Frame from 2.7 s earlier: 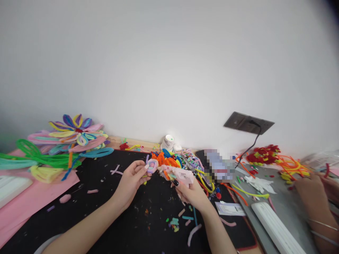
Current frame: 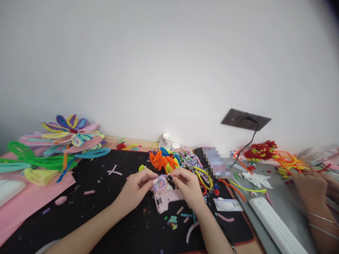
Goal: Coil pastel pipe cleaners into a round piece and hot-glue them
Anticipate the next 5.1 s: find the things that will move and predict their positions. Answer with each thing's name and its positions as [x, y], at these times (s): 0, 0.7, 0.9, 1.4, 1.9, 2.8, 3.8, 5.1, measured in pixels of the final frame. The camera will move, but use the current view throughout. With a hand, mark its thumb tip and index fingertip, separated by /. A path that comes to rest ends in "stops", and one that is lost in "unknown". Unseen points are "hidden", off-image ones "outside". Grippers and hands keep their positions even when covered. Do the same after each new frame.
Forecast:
round pastel pipe cleaner coil: [160, 184] [160, 184] [160, 184] [159, 183] [158, 182] [158, 178] [159, 181] [159, 181]
left hand: [156, 181]/[158, 180] [156, 180]/[155, 182] [156, 179]/[155, 182] [154, 178]/[153, 181] stops
right hand: [172, 177]/[168, 179] [172, 177]/[169, 178] [171, 177]/[169, 179] [172, 179]/[169, 182] [171, 178]/[169, 185] [163, 184]/[164, 175] stops

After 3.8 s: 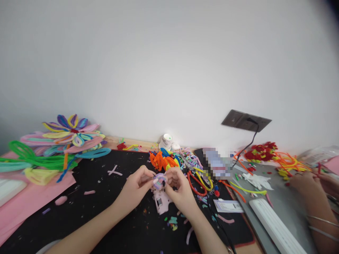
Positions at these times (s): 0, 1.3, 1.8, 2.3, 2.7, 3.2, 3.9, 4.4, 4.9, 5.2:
left hand: [157, 180]/[150, 180] [156, 180]/[152, 180] [155, 179]/[155, 175] [157, 179]/[154, 178] [156, 179]/[154, 174] [156, 179]/[153, 180] [157, 180]/[152, 184] [157, 180]/[153, 184] [157, 180]/[153, 175] [157, 180]/[156, 174]

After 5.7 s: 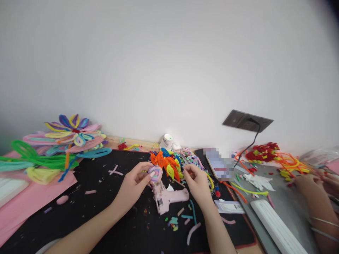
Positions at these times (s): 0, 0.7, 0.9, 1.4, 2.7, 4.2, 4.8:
round pastel pipe cleaner coil: [155, 174] [155, 173] [155, 173] [155, 173] [158, 176] [159, 182] [157, 181]
short pink pipe cleaner: hidden hidden hidden [197, 153] [171, 166] [163, 175] [161, 174]
left hand: [152, 174]/[153, 168] [152, 172]/[153, 167] [153, 172]/[153, 168] [153, 171]/[154, 167] [155, 175]/[156, 170] [156, 180]/[160, 177] [155, 178]/[156, 176]
right hand: [185, 170]/[184, 176] [198, 153]/[195, 153] [195, 155]/[196, 153] [201, 157]/[196, 157] [176, 170]/[168, 169] [172, 175]/[163, 178] [171, 178]/[163, 176]

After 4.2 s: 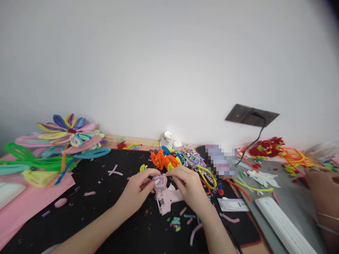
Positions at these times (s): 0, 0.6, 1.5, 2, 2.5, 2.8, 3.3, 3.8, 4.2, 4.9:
left hand: [157, 180]/[161, 177] [156, 178]/[157, 175] [156, 173]/[155, 173] stops
right hand: [174, 175]/[164, 178] [172, 177]/[164, 177] [171, 175]/[162, 174] [171, 176]/[160, 175] [170, 177]/[162, 175] [170, 177]/[161, 172] [167, 177]/[158, 173] [166, 178]/[157, 171] [162, 180]/[158, 172] [162, 180]/[159, 171]

